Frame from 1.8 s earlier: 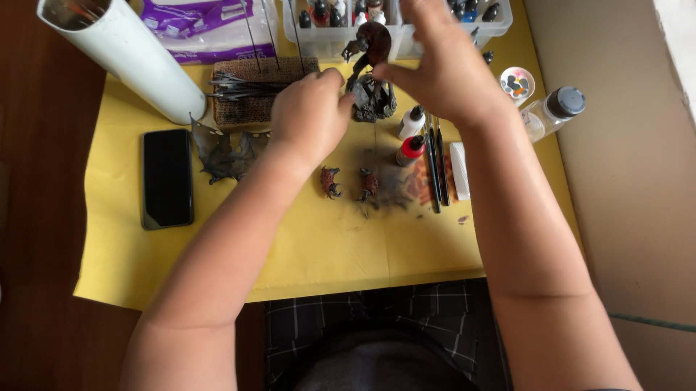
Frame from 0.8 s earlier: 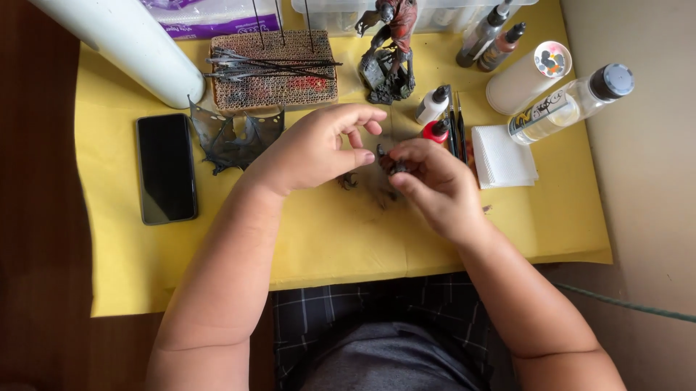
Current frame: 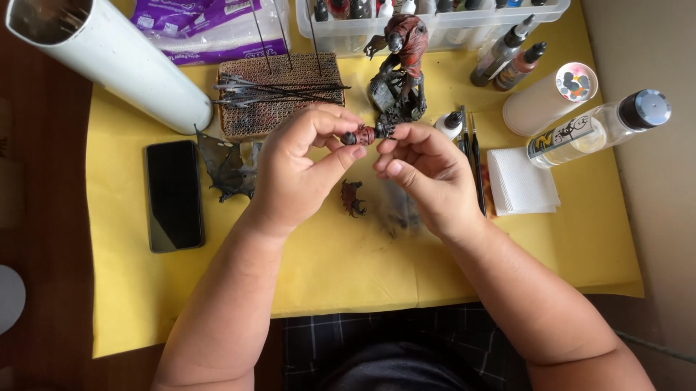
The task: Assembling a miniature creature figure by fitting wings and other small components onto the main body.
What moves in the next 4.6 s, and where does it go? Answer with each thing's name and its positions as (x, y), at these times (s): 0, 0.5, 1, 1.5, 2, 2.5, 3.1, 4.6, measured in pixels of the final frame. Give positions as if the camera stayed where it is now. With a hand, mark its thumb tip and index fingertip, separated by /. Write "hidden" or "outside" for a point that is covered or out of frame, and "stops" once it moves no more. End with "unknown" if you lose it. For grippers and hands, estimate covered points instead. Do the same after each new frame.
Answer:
red creature arm piece with gray peg: (361, 136) (374, 150) (377, 151) (375, 147) (291, 90) (277, 85) (307, 95) hidden
red spiky creature arm piece: (350, 197) (350, 197) (350, 197) (350, 197) (350, 197) (350, 197) (350, 197) (398, 195)
small dark claw piece: (384, 130) (396, 145) (401, 147) (400, 143) (369, 165) (339, 157) (308, 149) (308, 149)
small dark claw piece: (357, 210) (357, 210) (357, 210) (357, 210) (357, 210) (357, 210) (357, 210) (415, 209)
left hand: (364, 144)/(355, 130) (374, 157)/(375, 150) (376, 153)/(377, 152) (375, 147)/(375, 147) (288, 107)/(269, 91) (271, 102)/(249, 90) (298, 111)/(285, 95) (402, 208)/(405, 188)
right hand: (391, 166)/(393, 134) (388, 157)/(392, 132) (393, 155)/(394, 136) (396, 152)/(396, 137) (373, 170)/(369, 151) (339, 143)/(329, 156) (347, 186)/(344, 164) (435, 208)/(418, 189)

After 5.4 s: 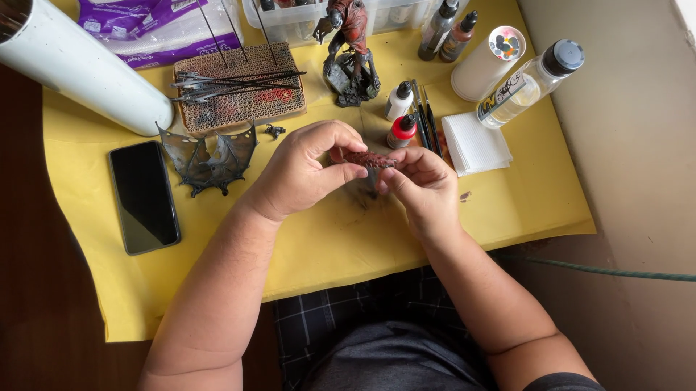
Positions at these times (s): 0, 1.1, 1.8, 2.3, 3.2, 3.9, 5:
red spiky creature arm piece: (367, 160) (258, 84) (317, 172) (321, 167) stops
small dark claw piece: (391, 164) (268, 152) stops
left hand: (369, 170)/(361, 152) (263, 96)/(250, 80) (319, 174)/(309, 165) (344, 141)/(343, 139) (328, 134)/(329, 126) (346, 168)/(348, 135) (345, 178)/(353, 163)
right hand: (384, 171)/(389, 159) (300, 156)/(292, 133) (348, 169)/(344, 141) (356, 159)/(338, 143) (357, 187)/(353, 183) (447, 280)/(425, 292) (477, 348)/(455, 355)

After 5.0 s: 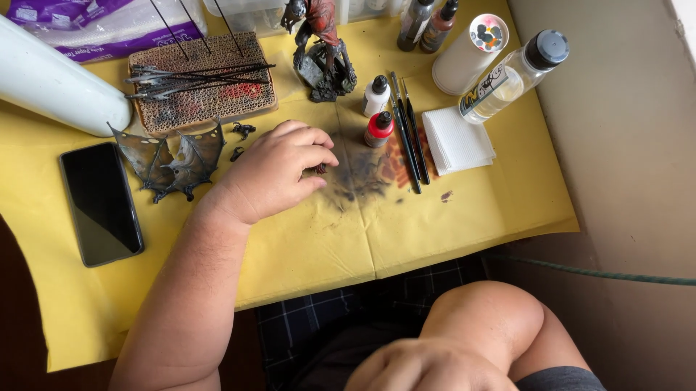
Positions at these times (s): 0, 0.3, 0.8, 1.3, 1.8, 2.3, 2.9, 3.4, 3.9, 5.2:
red creature arm piece with gray peg: (321, 167) (321, 167) (321, 167) (321, 167) (321, 167) (321, 167) (321, 167) (321, 167) (307, 165) (288, 120)
thin black paintbrush: (415, 135) (415, 135) (415, 135) (420, 141) (454, 211) (506, 184) (499, 191) (419, 105) (413, 88) (411, 80)
left hand: (321, 182)/(328, 166) (324, 170)/(328, 156) (311, 155)/(312, 149) (317, 193)/(327, 165) (314, 185)/(317, 175) (321, 184)/(319, 176) (318, 145)/(321, 150) (278, 131)/(299, 135) (306, 181)/(318, 152) (276, 106)/(297, 126)
right hand: outside (400, 262)/(375, 254) (415, 123)/(421, 110) (422, 128)/(424, 107) (438, 204)/(451, 181) (466, 164)/(475, 160) (475, 150)/(459, 138) (387, 69)/(374, 67) (384, 81)/(383, 74) (386, 81)/(378, 63)

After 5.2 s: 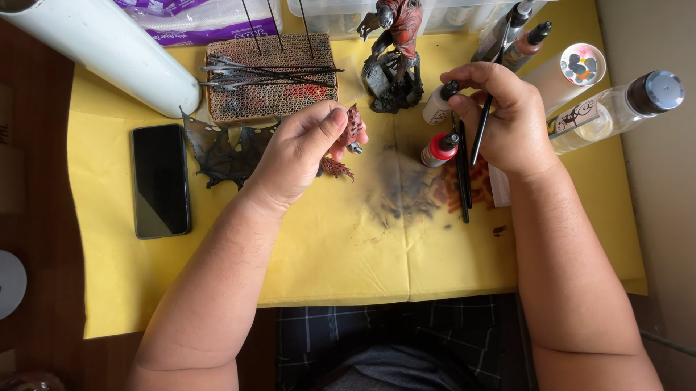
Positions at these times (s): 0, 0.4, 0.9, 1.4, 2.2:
red creature arm piece with gray peg: (351, 128) (349, 129) (347, 128) (345, 128) (373, 150)
thin black paintbrush: (487, 103) (487, 104) (487, 103) (487, 102) (579, 104)
left hand: (342, 112)/(357, 134) (339, 109)/(358, 132) (336, 106)/(358, 131) (333, 104)/(360, 131) (383, 165)/(372, 144)
right hand: (453, 98)/(449, 80) (452, 97)/(450, 80) (452, 98)/(449, 80) (452, 96)/(449, 81) (574, 75)/(522, 61)

